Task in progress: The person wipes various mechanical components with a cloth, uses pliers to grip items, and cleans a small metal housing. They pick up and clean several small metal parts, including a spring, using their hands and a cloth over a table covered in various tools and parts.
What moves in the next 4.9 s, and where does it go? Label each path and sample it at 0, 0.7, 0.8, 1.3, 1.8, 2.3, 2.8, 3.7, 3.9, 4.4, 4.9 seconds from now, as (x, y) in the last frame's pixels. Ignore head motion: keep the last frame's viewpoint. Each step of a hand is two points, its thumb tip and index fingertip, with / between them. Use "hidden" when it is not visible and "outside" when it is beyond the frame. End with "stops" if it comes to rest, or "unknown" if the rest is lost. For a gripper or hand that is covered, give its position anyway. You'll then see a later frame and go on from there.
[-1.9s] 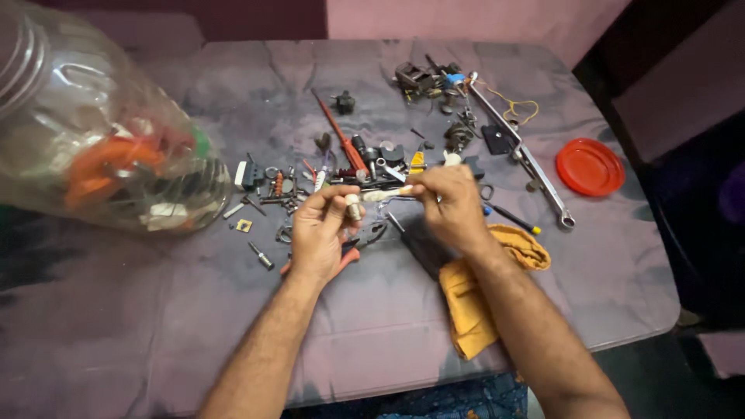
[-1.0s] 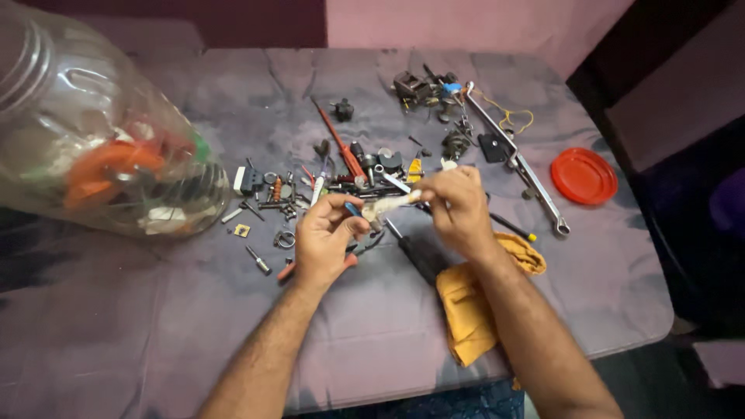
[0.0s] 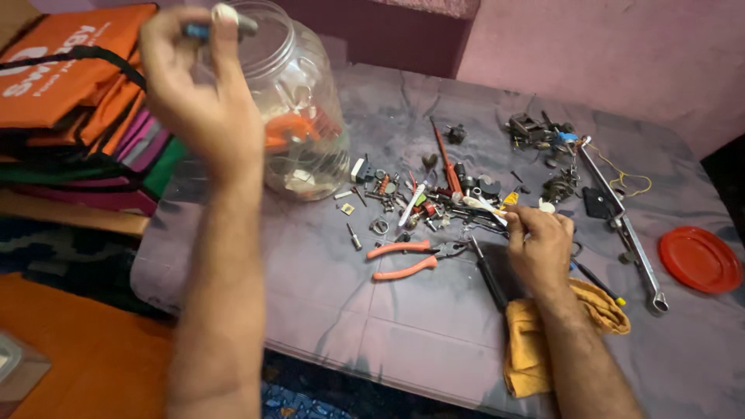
orange and white toothbrush: (498, 213) (520, 210) (525, 215) (522, 212) (545, 228) stops
red screwdriver: (446, 162) (446, 162) (446, 162) (458, 150) (480, 175) (521, 239) (555, 267) (482, 324) (488, 315) (471, 313) (480, 288)
yellow cloth: (536, 335) (536, 335) (536, 335) (536, 335) (549, 326) (578, 293) (492, 265) (475, 275) (474, 260) (468, 270) (465, 256)
left hand: (228, 21)/(209, 25) (470, 180)/(458, 179) (470, 180)/(454, 178) (461, 162)/(446, 160) (469, 204)/(463, 210) (486, 282)/(488, 277) (493, 316)/(495, 316) (463, 317)/(473, 341) (462, 317)/(474, 354) (473, 330)/(461, 332) (463, 318)/(461, 305)
right hand: (509, 214)/(509, 211) (536, 213)/(538, 200) (543, 211)/(543, 198) (550, 201)/(553, 197) (555, 260)/(558, 246) (609, 307)/(624, 302) (519, 278)/(517, 264) (523, 251)/(505, 262) (531, 240)/(507, 240) (514, 245)/(494, 254) (500, 249)/(488, 250)

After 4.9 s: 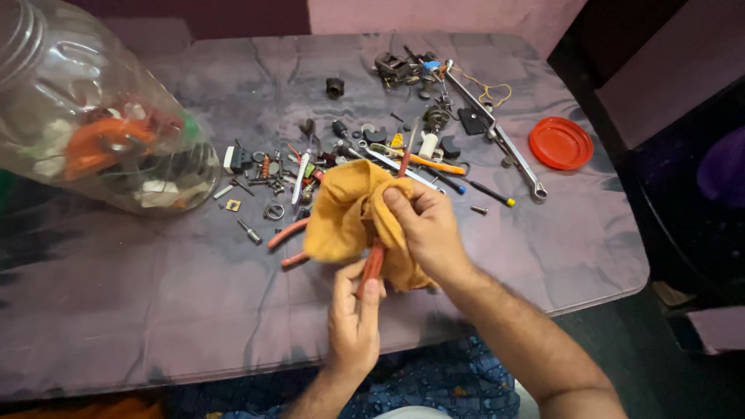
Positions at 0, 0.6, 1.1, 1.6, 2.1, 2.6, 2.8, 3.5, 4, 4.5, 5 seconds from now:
red screwdriver: (377, 250) (387, 192) (340, 229) (365, 246) (368, 204) (363, 178) (367, 170) (336, 152) (319, 167) (161, 87) outside
yellow cloth: (361, 219) (362, 238) (372, 270) (381, 317) (404, 244) (386, 245) (363, 264) (364, 216) (359, 232) (368, 238) (368, 246)
left hand: (372, 284)/(368, 271) (356, 278)/(366, 281) (324, 261)/(320, 244) (362, 229)/(376, 236) (365, 198)/(379, 209) (346, 142)/(360, 150) (349, 129)/(364, 138) (311, 122)/(326, 128) (299, 134)/(304, 146) (172, 106)/(188, 90) outside
right hand: (385, 204)/(375, 208) (374, 232)/(360, 227) (369, 272)/(359, 254) (399, 281)/(370, 303) (395, 269)/(385, 240) (395, 227)/(377, 220) (388, 222)/(384, 206) (365, 213)/(368, 167) (355, 237)/(334, 209) (379, 227)/(368, 209) (382, 238)/(372, 221)

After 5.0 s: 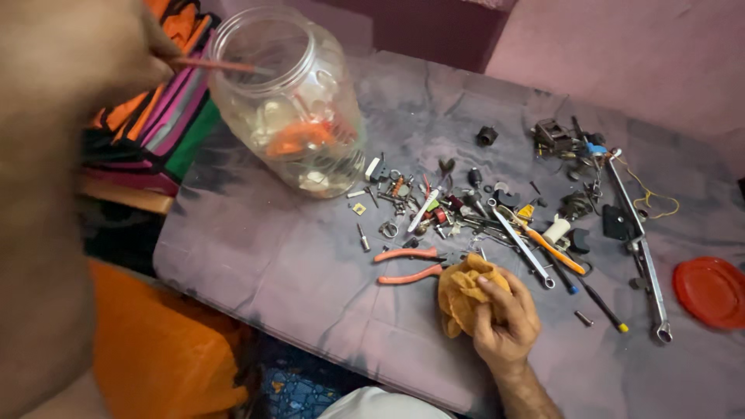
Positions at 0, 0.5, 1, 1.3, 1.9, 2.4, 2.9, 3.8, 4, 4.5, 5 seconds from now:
red screwdriver: (192, 63) (310, 41) hidden hidden hidden hidden hidden hidden hidden hidden hidden
yellow cloth: (468, 294) (464, 296) (473, 289) (478, 288) (481, 289) (489, 283) (552, 285) (550, 299) (665, 328) (555, 305) (603, 354)
black and white switch: (377, 169) (377, 169) (377, 169) (377, 169) (388, 168) (399, 168) (508, 261) (512, 281) (483, 248) (482, 254) (449, 218)
left hand: (170, 53)/(190, 34) (261, 52)/(262, 42) unknown
right hand: (486, 296)/(485, 279) (485, 296)/(482, 280) (490, 293)/(492, 277) (499, 294)/(505, 277) (497, 291)/(505, 276) (510, 292)/(517, 274) (569, 300)/(593, 273) (572, 292)/(562, 274) (709, 323)/(727, 309) (542, 306)/(564, 279) (511, 292)/(527, 282)

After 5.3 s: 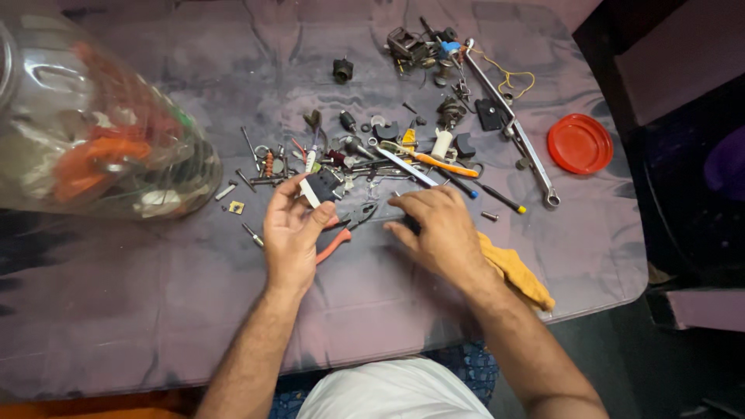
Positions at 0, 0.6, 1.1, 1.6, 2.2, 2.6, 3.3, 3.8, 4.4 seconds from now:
yellow cloth: (508, 268) (508, 268) (492, 243) (505, 245) (505, 245) (503, 239) (411, 225) (405, 222) (411, 211)
black and white switch: (320, 187) (347, 209) (364, 202) (382, 207) (384, 209) (387, 206) (384, 208) (378, 198) (373, 214)
left hand: (329, 206)/(311, 177) (353, 229)/(339, 186) (361, 211)/(357, 186) (367, 203)/(386, 191) (368, 206)/(386, 195) (375, 207)/(387, 193) (385, 221)/(393, 197) (379, 220)/(379, 188) (372, 227)/(372, 200)
right hand: (389, 227)/(395, 201) (403, 211)/(404, 191) (497, 235)/(498, 217) (493, 192)/(499, 177) (495, 188)/(502, 175) (507, 231)/(508, 209) (409, 232)/(397, 200) (398, 219)/(389, 189) (402, 200)/(403, 175)

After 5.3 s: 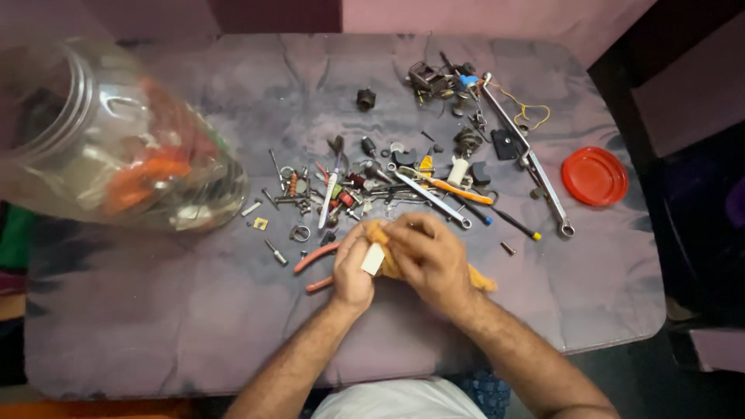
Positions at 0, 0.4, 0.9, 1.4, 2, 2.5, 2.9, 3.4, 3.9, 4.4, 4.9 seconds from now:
yellow cloth: (393, 256) (388, 276) (386, 275) (393, 256) (397, 250) (386, 269) (392, 276) (409, 263) (397, 275) (392, 286) (458, 296)
black and white switch: (374, 260) (370, 243) (372, 237) (370, 239) (370, 234) (379, 241) (390, 236) (392, 237) (391, 236) (380, 228) (190, 64)
left hand: (365, 236)/(379, 231) (354, 225)/(369, 230) (336, 223)/(379, 228) (336, 210)/(379, 220) (333, 207)/(378, 218) (347, 232)/(392, 227) (376, 250)/(392, 216) (383, 258)/(384, 223) (383, 259)/(383, 223) (379, 251)/(367, 221) (208, 86)/(151, 45)
right hand: (394, 255)/(387, 233) (388, 277)/(376, 256) (393, 265)/(388, 244) (397, 252)/(388, 232) (410, 241)/(405, 222) (395, 265)/(383, 245) (405, 260)/(400, 241) (421, 258)/(421, 242) (412, 260)/(406, 244) (412, 270)/(405, 255) (467, 284)/(467, 270)

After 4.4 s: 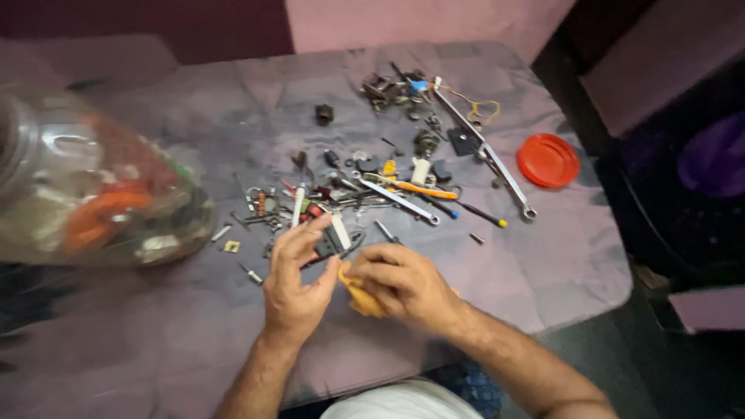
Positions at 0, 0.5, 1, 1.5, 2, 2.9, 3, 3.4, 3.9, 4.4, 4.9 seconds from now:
yellow cloth: (363, 293) (431, 294) (392, 270) stops
black and white switch: (334, 236) (109, 97) hidden hidden hidden hidden hidden hidden hidden hidden hidden
thin yellow wire: hidden hidden hidden (474, 102) (458, 54) outside outside outside outside stops
left hand: (336, 259)/(318, 231) (133, 117)/(62, 82) (239, 245)/(208, 209) (373, 257)/(369, 233) (354, 248)/(349, 225) outside outside outside (332, 192)/(323, 150) (400, 181)/(399, 148) (394, 185)/(391, 157)
right hand: (371, 274)/(362, 260) (428, 280)/(427, 267) (389, 235)/(389, 216) (486, 109)/(491, 103) (496, 69)/(493, 63) outside outside outside (348, 128)/(346, 105) (426, 103)/(428, 88) (383, 92)/(383, 65)

